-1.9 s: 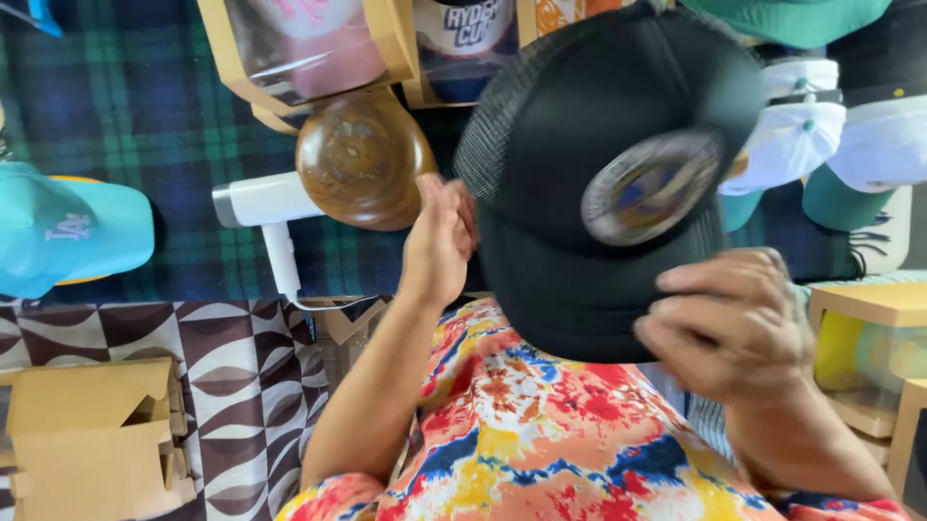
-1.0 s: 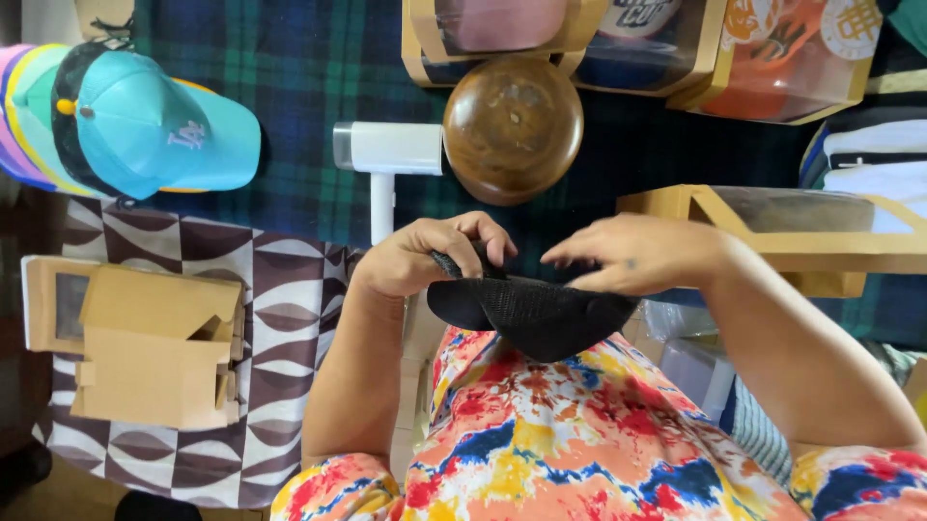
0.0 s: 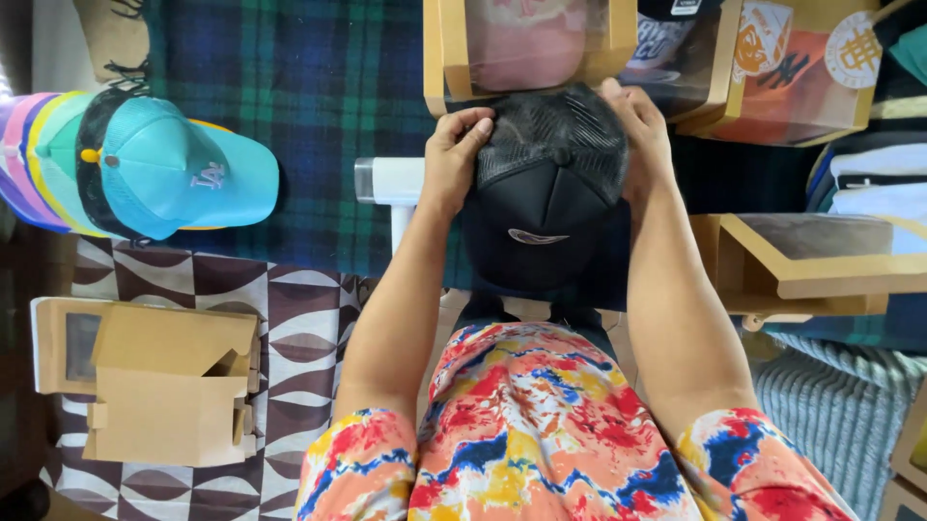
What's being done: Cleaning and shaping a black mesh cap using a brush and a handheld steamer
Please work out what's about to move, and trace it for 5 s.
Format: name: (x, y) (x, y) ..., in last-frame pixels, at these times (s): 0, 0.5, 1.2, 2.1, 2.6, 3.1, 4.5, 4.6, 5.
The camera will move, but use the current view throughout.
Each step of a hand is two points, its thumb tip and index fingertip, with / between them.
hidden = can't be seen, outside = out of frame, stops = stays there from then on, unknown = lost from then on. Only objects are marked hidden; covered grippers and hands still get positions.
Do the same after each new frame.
black mesh cap: (547, 185) (563, 200) (555, 235) (570, 236) (569, 246) (569, 246) (624, 230) (627, 239) (618, 237)
empty cardboard cap box with window lid: (804, 263) (804, 263) (804, 263) (804, 263) (821, 257) (418, 223) (290, 0) stops
left hand: (487, 123)/(489, 112) (510, 141)/(516, 128) (493, 256)/(485, 238) (553, 206)/(543, 175) (740, 304)/(728, 307) (305, 314)/(281, 371) (571, 248)/(546, 213) (565, 256)/(539, 227) (548, 286)/(546, 283)
right hand: (610, 86)/(616, 111) (631, 170)/(634, 138) (621, 269)/(622, 257) (633, 277)/(657, 244) (879, 272)/(875, 246) outside/(875, 211) (710, 203)/(679, 192) (700, 182)/(693, 158) (662, 147)/(641, 155)

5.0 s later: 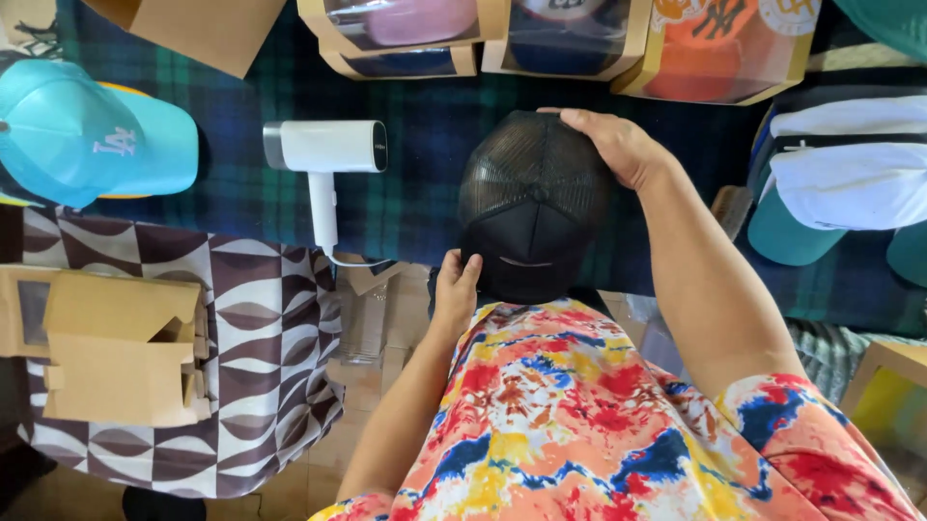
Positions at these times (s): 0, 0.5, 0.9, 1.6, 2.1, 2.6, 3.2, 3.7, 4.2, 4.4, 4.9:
black mesh cap: (533, 203) (535, 204) (534, 203) (531, 224) (526, 210) (535, 196) stops
wooden brush: (730, 211) (718, 223) (677, 191) (530, 180) (543, 162) (598, 124) (604, 122) (598, 118) (610, 133) (549, 186) (610, 155)
left hand: (473, 254)/(473, 251) (469, 258)/(470, 259) (462, 262)/(445, 242) (486, 261)/(452, 213) (520, 284)/(533, 263) (536, 271)/(569, 261) (541, 285)/(570, 261) (540, 277)/(572, 260) stops
right hand: (558, 103)/(543, 113) (682, 257)/(717, 252) (666, 246)/(689, 227) (584, 189)/(583, 169) (592, 186)/(598, 168) (629, 145)/(634, 121) (629, 166)/(629, 139) (627, 169)/(632, 148) (629, 156)/(630, 142) (600, 224)/(595, 191) (631, 213)/(636, 181)

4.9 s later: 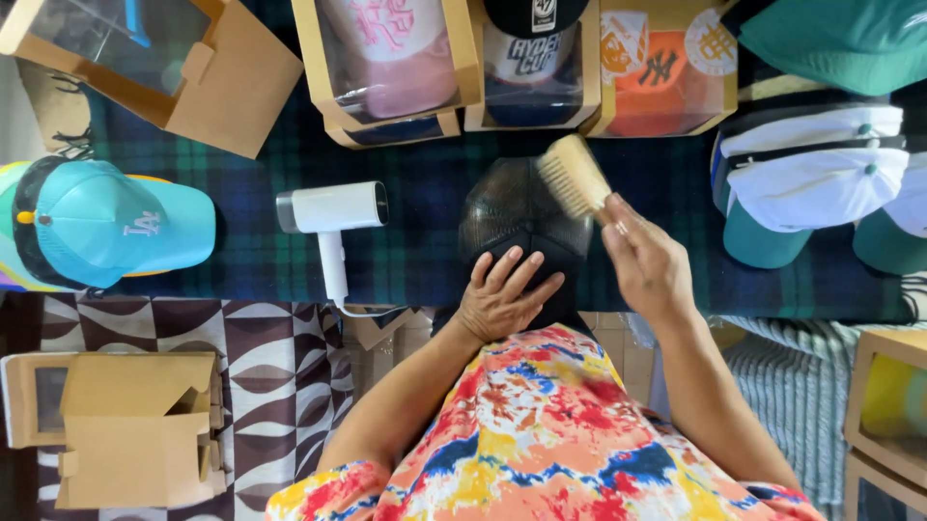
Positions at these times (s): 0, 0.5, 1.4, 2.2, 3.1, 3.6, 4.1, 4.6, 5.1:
wooden brush: (579, 181) (593, 165) (515, 160) (514, 142) (432, 253) (527, 233) (447, 233) (494, 194) (518, 141)
left hand: (542, 297)/(562, 278) (540, 296)/(563, 277) (515, 217)/(506, 190) (485, 174)/(476, 153) (438, 284)/(428, 269) (489, 266)/(481, 231) (442, 281)/(431, 252) (460, 235)/(462, 208) (484, 161)/(488, 154)
right hand: (608, 230)/(607, 202) (613, 212)/(614, 199) (537, 267)/(540, 238) (535, 270)/(533, 255) (528, 260)/(537, 231) (527, 260)/(535, 238) (529, 258)/(533, 235) (531, 254)/(533, 235) (537, 255)/(536, 236)

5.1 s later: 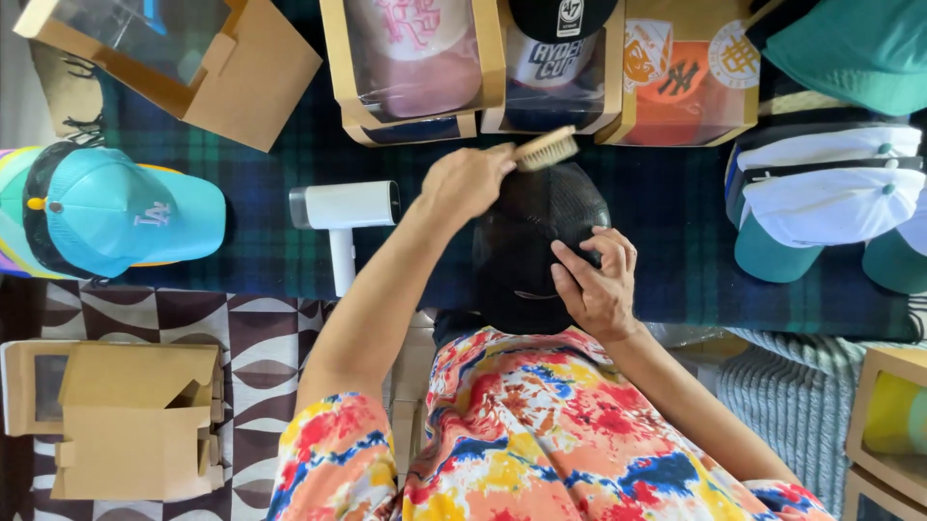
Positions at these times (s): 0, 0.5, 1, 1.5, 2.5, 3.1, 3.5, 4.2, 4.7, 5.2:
wooden brush: (542, 151) (576, 172) (554, 174) (549, 151) (485, 181) (454, 260) (515, 238) (465, 239) (457, 218) (538, 204)
left hand: (507, 169)/(510, 161) (551, 180)/(519, 179) (516, 212)/(507, 198) (511, 172)/(514, 169) (461, 208)/(460, 198) (448, 300)/(441, 277) (480, 293)/(478, 260) (453, 285)/(447, 259) (441, 240)/(441, 245) (536, 267)/(537, 262)
right hand: (556, 265)/(556, 246) (558, 265)/(557, 245) (558, 266)/(568, 249) (560, 266)/(567, 253) (565, 260)/(571, 251) (566, 235)/(572, 200) (573, 233)/(585, 212) (584, 231)/(591, 219) (583, 233)/(588, 224) (541, 286)/(555, 234)

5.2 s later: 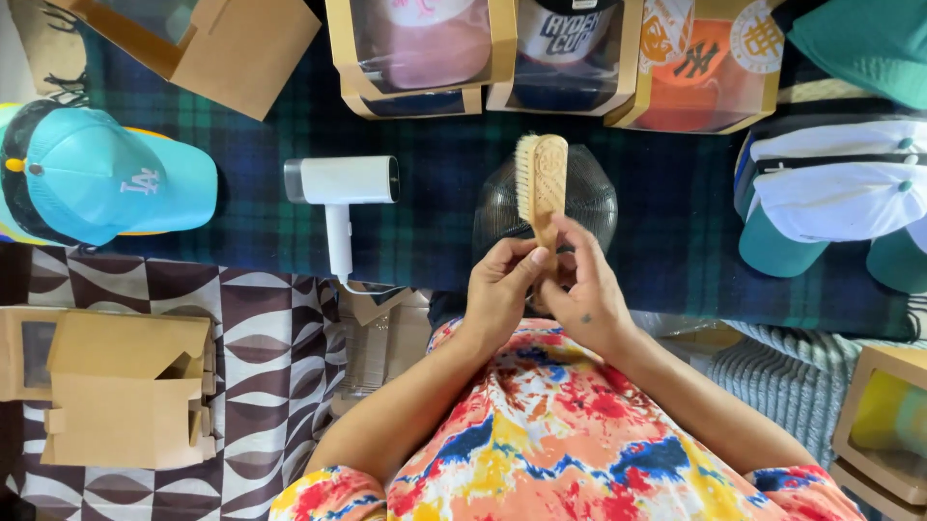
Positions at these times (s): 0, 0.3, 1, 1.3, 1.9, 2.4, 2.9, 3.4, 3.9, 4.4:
wooden brush: (543, 188) (516, 269) (569, 137) (548, 188) (600, 158) (581, 142) (635, 214) (578, 234) (625, 244) (627, 213)
left hand: (538, 254)/(540, 248) (503, 294)/(474, 267) (502, 295)/(484, 276) (543, 282)/(536, 251) (565, 287)/(568, 260) stops
right hand: (543, 274)/(560, 220) (569, 282)/(553, 264) (587, 140)/(583, 135) (593, 213)/(608, 215) (629, 172)/(624, 164) (606, 152)/(599, 143) (641, 250)/(642, 233) (611, 282)/(617, 261) (628, 287)/(615, 279) (634, 248)/(628, 239)

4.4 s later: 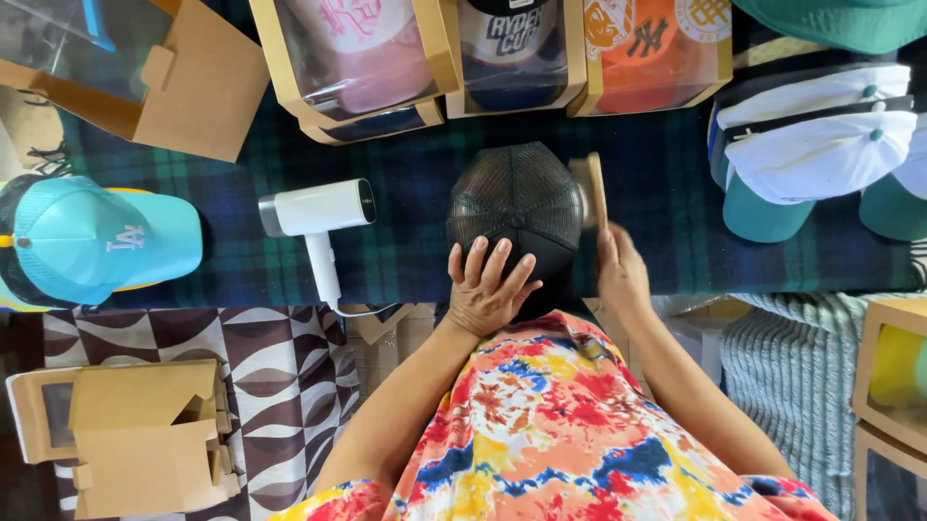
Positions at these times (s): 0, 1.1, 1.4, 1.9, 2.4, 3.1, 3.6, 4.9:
black mesh cap: (516, 221) (511, 225) (509, 227) (507, 226) (510, 225) (512, 229) (525, 205) (504, 234)
wooden brush: (592, 195) (579, 168) (581, 165) (570, 168) (606, 226) (600, 223) (503, 206) (499, 161)
left hand: (534, 279)/(532, 255) (489, 285)/(463, 268) (489, 287)/(463, 270) (486, 286)/(461, 269) (488, 284)/(462, 268) (489, 287)/(462, 272) (537, 256)/(529, 244) (473, 199)/(451, 206)
right hand: (604, 229)/(599, 221) (600, 185)/(593, 196) (609, 199)/(608, 186) (600, 191)/(590, 196) (614, 266)/(606, 262) (606, 255)/(594, 267) (527, 264)/(528, 243) (536, 247)/(533, 240)

